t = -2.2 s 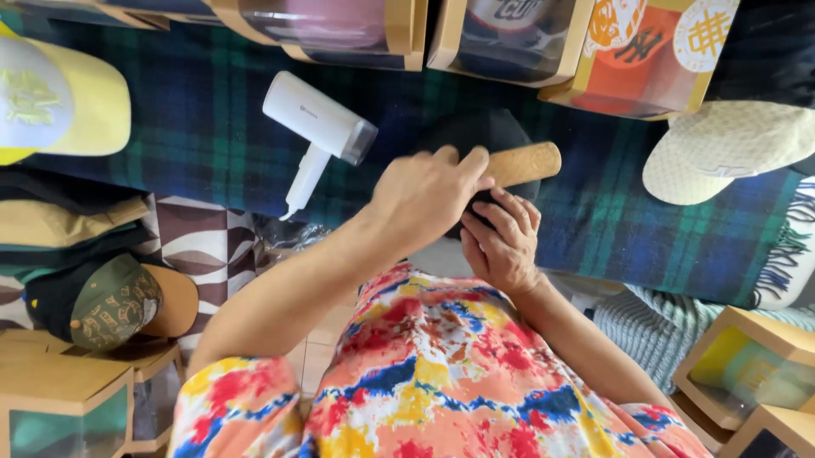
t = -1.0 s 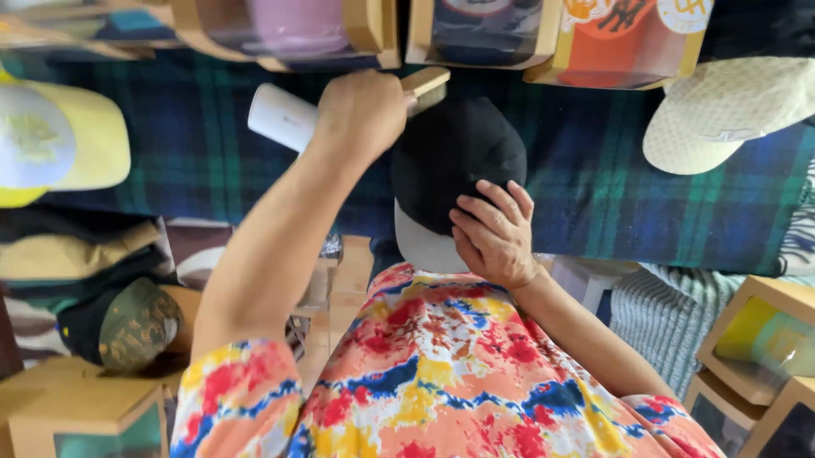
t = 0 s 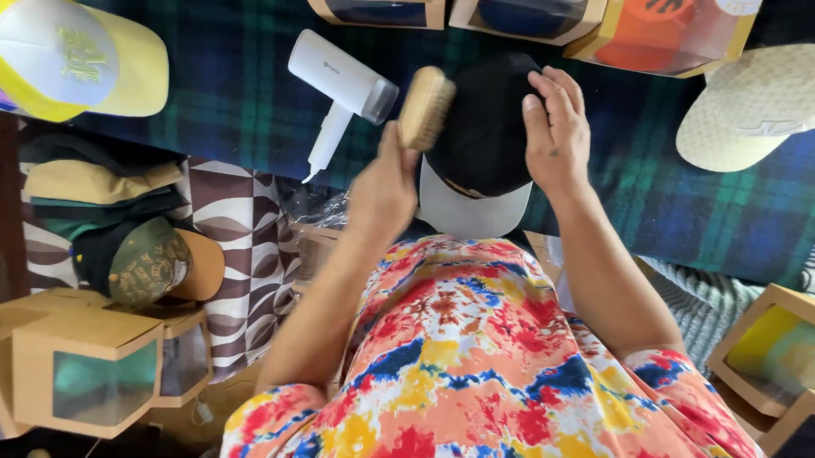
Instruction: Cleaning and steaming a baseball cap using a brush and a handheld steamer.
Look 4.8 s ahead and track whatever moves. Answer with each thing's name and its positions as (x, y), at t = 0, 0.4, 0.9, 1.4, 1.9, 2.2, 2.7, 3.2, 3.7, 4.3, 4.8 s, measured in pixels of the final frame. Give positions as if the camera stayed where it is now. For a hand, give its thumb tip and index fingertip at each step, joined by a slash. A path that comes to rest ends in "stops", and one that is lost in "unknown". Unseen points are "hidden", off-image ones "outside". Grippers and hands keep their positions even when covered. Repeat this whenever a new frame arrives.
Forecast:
wooden cleaning brush: (424, 112) (413, 143) (412, 126) (407, 113) (501, 106) (539, 83) (540, 43) (437, 54) (395, 150) (479, 156) (489, 136)
left hand: (410, 156)/(394, 126) (404, 182)/(392, 157) (402, 161)/(393, 138) (396, 134)/(391, 122) (450, 133)/(456, 95) (500, 87)/(509, 64) (495, 40)/(483, 60) (423, 74)/(413, 70) (384, 178)/(376, 162) (450, 195)/(421, 164) (437, 201)/(428, 195)
right hand: (531, 100)/(529, 79) (518, 104)/(526, 72) (523, 102)/(536, 71) (547, 101)/(552, 74) (555, 121)/(561, 102) (559, 128)/(562, 116) (553, 128)/(558, 115) (557, 129)/(564, 113) (552, 130)/(560, 113) (489, 198)/(501, 176) (533, 147)/(544, 142)

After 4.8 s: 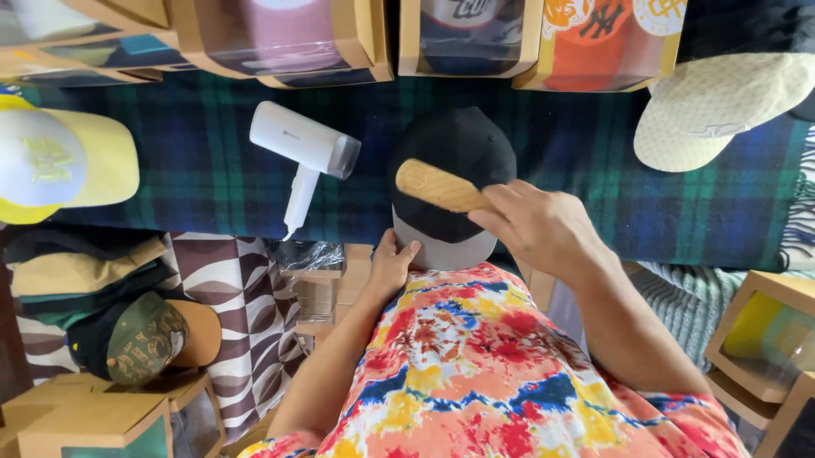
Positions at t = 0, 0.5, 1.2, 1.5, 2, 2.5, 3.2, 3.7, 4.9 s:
wooden cleaning brush: (443, 190) (470, 126) (502, 191) (530, 185) (528, 203) (426, 247) (441, 274) (449, 262) (472, 229)
left hand: (413, 241)/(404, 235) (411, 243)/(401, 241) (415, 243)/(406, 236) (412, 241)/(404, 235) (420, 247)/(413, 238) (378, 234)/(408, 246) (404, 236)/(407, 238) stops
right hand: (485, 195)/(496, 187) (510, 151)/(525, 167) (526, 226)/(520, 235) (532, 223)/(535, 230) (530, 240)/(534, 248) (439, 279)/(457, 273) (477, 285)/(485, 271) (484, 269)/(499, 263) (505, 242)/(530, 249)

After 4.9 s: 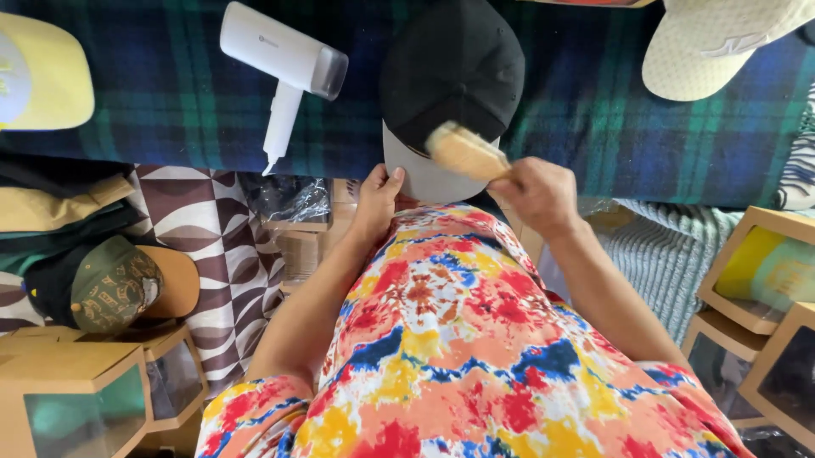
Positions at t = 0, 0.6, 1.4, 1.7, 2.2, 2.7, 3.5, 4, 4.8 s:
wooden cleaning brush: (471, 155) (561, 86) (512, 138) (539, 104) (535, 79) (545, 77) (578, 36) (470, 54) (492, 29)
left hand: (394, 172)/(398, 174) (395, 170)/(387, 166) (461, 119)/(446, 78) (464, 118)/(454, 83) (462, 116)/(452, 78) (463, 116)/(454, 80) (472, 107)/(459, 78) (443, 43)/(428, 57) (451, 29)/(413, 47)
right hand: (507, 167)/(532, 176) (558, 139)/(564, 161) (523, 169)/(512, 173) (530, 142)/(518, 161) (538, 115)/(536, 128) (548, 115)/(528, 143) (562, 94)/(549, 107) (433, 119)/(431, 102) (443, 117)/(444, 116)

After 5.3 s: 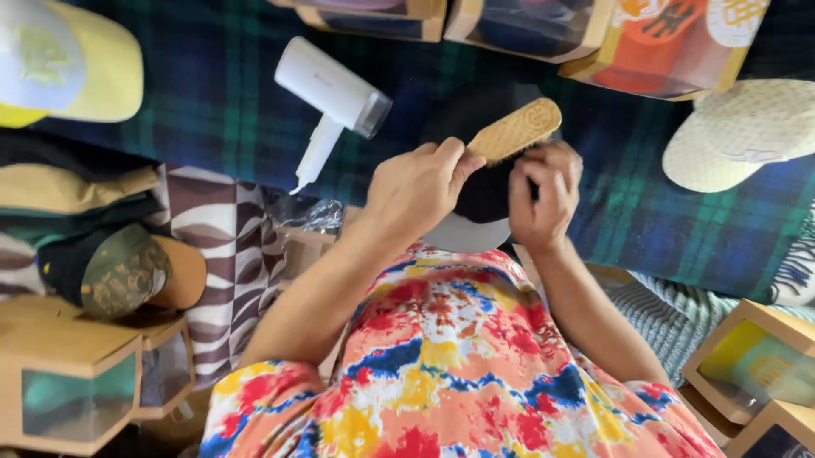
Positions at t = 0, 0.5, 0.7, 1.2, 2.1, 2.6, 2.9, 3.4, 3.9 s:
wooden cleaning brush: (512, 134) (496, 187) (404, 163) (395, 182) (396, 209) (427, 219) (530, 252) (595, 217) (599, 227)
left hand: (466, 153)/(442, 160) (448, 212)/(438, 214) (390, 192)/(390, 203) (388, 214)/(386, 220) (405, 232)/(409, 230) (371, 191)/(414, 196) (420, 195)/(422, 193) stops
right hand: (516, 166)/(517, 163) (529, 123)/(531, 97) (534, 118)/(535, 91) (535, 120)/(537, 92) (432, 261)/(435, 232) (447, 253)/(458, 245) (540, 275)/(548, 271) (586, 251)/(598, 255) (591, 254)/(595, 266)

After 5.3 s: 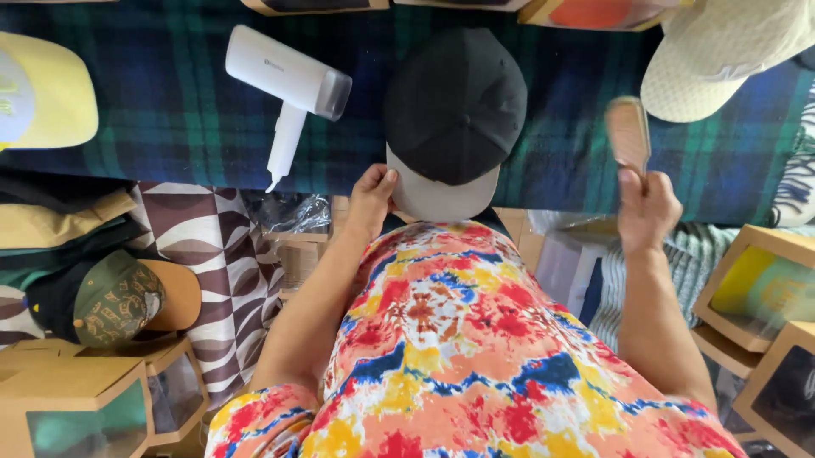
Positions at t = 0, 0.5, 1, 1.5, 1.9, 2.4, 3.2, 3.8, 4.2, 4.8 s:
wooden cleaning brush: (628, 137) (539, 76) (575, 90) (556, 128) stops
white handheld steamer: (288, 80) (288, 80) (288, 80) (288, 80) (286, 80) (293, 89) (555, 56) (530, 50) (537, 53) (558, 48)
left hand: (392, 172)/(397, 174) (391, 171)/(398, 176) (387, 173)/(395, 178) (395, 173)/(401, 179) (306, 132)/(279, 106) (308, 133)/(276, 138) (495, 69)/(489, 44) (464, 62)/(457, 41) (468, 56)/(460, 40) (485, 64)/(482, 50)
right hand: (602, 172)/(620, 191) (561, 115)/(555, 146) (567, 138)/(576, 121) (502, 144)/(526, 107) (486, 148)/(515, 107) (437, 186)/(439, 175) (433, 185)/(429, 175) stops

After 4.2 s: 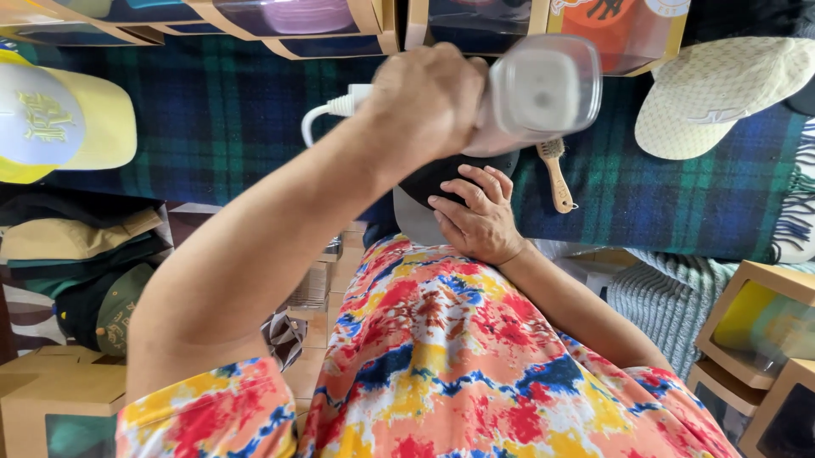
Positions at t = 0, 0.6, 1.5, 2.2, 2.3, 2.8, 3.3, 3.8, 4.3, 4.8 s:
wooden cleaning brush: (555, 165) (555, 165) (551, 142) (606, 105) (588, 117) (528, 162) (561, 141) (642, 189) (642, 159) (495, 147)
white handheld steamer: (530, 98) (549, 94) (456, 73) (452, 53) (459, 63) (544, 86) (581, 24) (583, 108) (577, 112) (427, 34)
left hand: (469, 98)/(463, 84) (484, 105)/(482, 92) (405, 123)/(392, 64) (415, 109)/(399, 78) (416, 107)/(400, 76) (480, 122)/(467, 101) (512, 65)/(523, 34) (546, 150)/(530, 169) (539, 155)/(524, 171) (417, 97)/(385, 84)
right hand: (438, 208)/(432, 201) (437, 209)/(431, 201) (537, 179)/(548, 168) (594, 167)/(603, 134) (592, 175)/(601, 135) (547, 179)/(544, 167) (563, 176)/(555, 182) (648, 227)/(624, 231) (626, 204)/(598, 203) (533, 181)/(540, 168)

